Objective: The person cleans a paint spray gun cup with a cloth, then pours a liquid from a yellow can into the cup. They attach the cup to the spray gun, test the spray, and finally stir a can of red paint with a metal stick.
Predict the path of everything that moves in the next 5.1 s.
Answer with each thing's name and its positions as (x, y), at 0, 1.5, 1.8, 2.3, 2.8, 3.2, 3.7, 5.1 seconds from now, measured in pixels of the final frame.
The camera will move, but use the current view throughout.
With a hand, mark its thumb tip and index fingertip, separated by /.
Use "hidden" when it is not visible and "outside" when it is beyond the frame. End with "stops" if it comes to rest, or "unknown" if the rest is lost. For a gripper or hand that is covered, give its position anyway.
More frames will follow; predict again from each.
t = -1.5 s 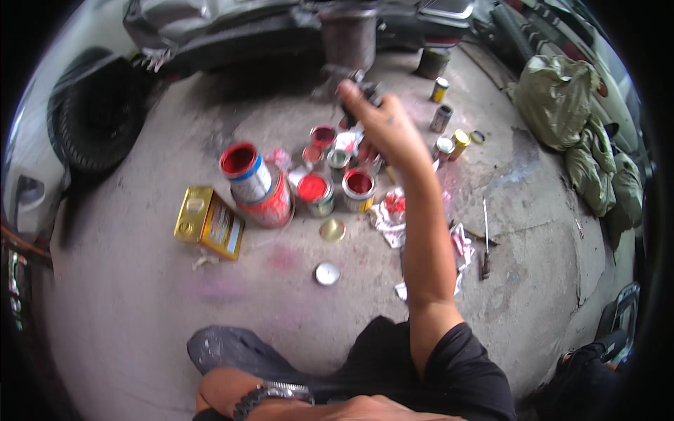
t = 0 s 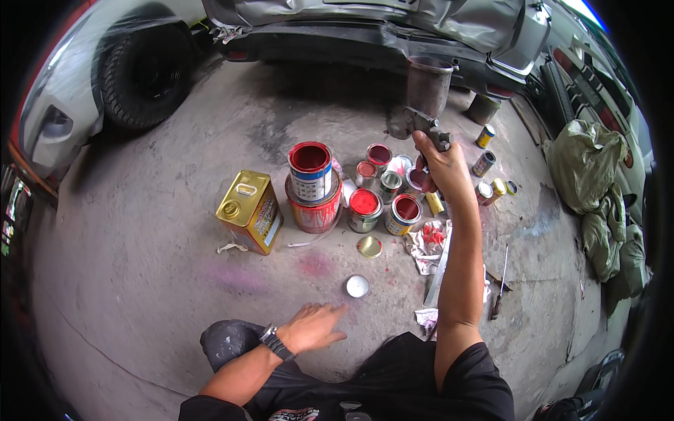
paint spray gun with metal cup and hose: (423, 114) (324, 276) (330, 266) (336, 271) (336, 273) (336, 276) (337, 272) (341, 270)
left hand: (341, 336)/(344, 306) (352, 341)/(344, 315) (350, 338)/(341, 319) (357, 339)/(347, 319) (357, 336)/(346, 317) (358, 337)/(349, 317) (344, 344)/(342, 317) (346, 348)/(347, 318)
right hand: (417, 133)/(421, 154) (334, 299)/(336, 297) (334, 286)/(336, 289) (339, 285)/(338, 288) (342, 293)/(341, 294) (341, 294)/(341, 297) (335, 294)/(344, 302) (343, 291)/(352, 291)

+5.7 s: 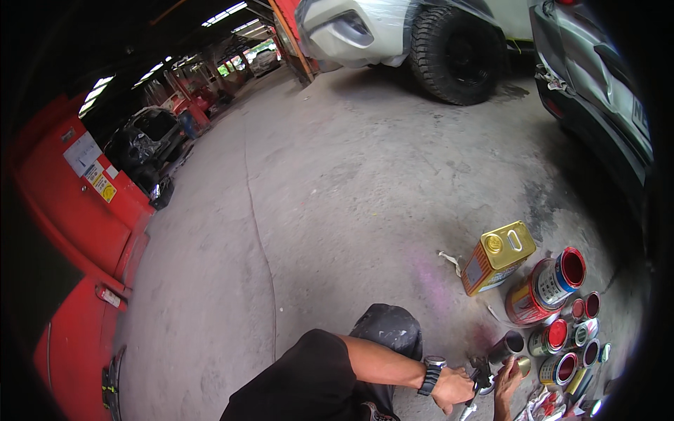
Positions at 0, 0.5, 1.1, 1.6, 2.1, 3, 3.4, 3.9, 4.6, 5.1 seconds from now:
paint spray gun with metal cup and hose: (487, 365) (487, 366) (486, 366) (489, 363) (495, 364) (507, 359) (510, 366) (505, 375) stops
blue and white can of red paint: (560, 276) (560, 276) (560, 276) (560, 276) (560, 276) (560, 276) (560, 276) (559, 271) (549, 303) (510, 345)
flat metal stirring stick: outside outside outside outside outside outside outside outside (565, 420) (582, 386)
left hand: (443, 412)/(460, 394) (444, 411)/(458, 397) (445, 410)/(458, 396) (447, 411)/(462, 395) (439, 416)/(466, 397) (436, 411)/(463, 396) (503, 360)/(531, 310) (560, 285)/(547, 226) (536, 316)/(550, 265) (484, 361)/(528, 320)
right hand: (513, 357)/(504, 366) (500, 364)/(498, 374) (492, 366)/(494, 373) (481, 383)/(489, 384) (481, 379)/(491, 384) (482, 369)/(490, 371) (497, 367)/(500, 375) outside (557, 418)/(563, 416) (582, 395)/(579, 386)

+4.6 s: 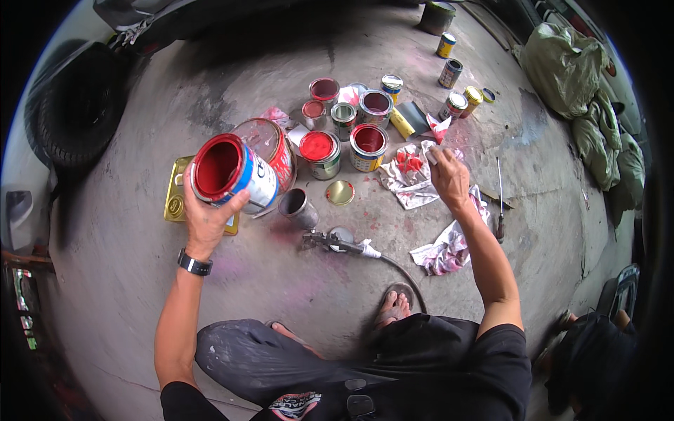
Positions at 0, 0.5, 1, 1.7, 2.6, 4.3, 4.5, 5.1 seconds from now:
blue and white can of red paint: (234, 176) (269, 233) (279, 240) (282, 237) (282, 239) (270, 222) stops
flat metal stirring stick: (433, 158) (312, 196) (236, 245) (249, 247) (249, 247) (273, 225) (277, 219) (243, 232)
left hand: (247, 194)/(206, 156) (282, 261)/(248, 204) (291, 266)/(262, 211) (294, 266)/(266, 210) (294, 265)/(268, 211) (288, 250)/(247, 203) stops
right hand: (430, 159)/(432, 152) (365, 163)/(346, 166) (288, 236)/(285, 228) (288, 242)/(284, 234) (294, 238)/(292, 230) (336, 190)/(315, 179) (340, 185)/(318, 173) (299, 199)/(294, 200)

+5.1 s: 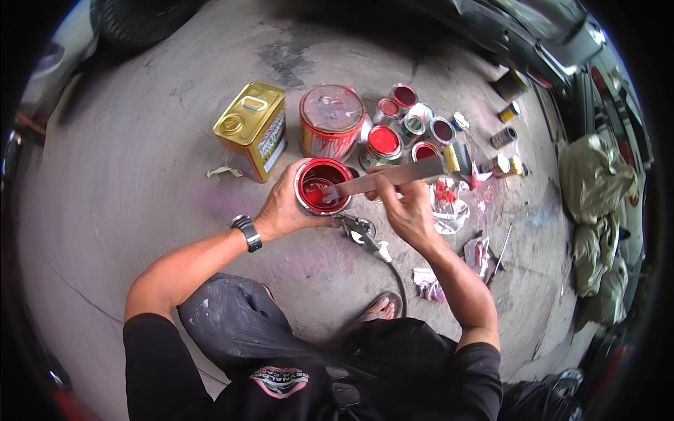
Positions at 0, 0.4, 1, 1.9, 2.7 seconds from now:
paint spray gun with metal cup and hose: (353, 225) (346, 209) (405, 208) (446, 222) (446, 222)
blue and white can of red paint: (324, 187) (300, 185) (315, 189) (343, 197) (365, 171)
flat metal stirring stick: (381, 179) (327, 167) (343, 179) (368, 196) (390, 170)
left hand: (330, 219)/(312, 159) (306, 210)/(285, 159) (320, 213)/(307, 163) (343, 223)/(331, 171) (371, 190)/(358, 149)
right hand: (379, 177)/(369, 175) (348, 226)/(361, 208) (403, 230)/(409, 230) (365, 200)/(367, 190) (390, 174)/(387, 168)

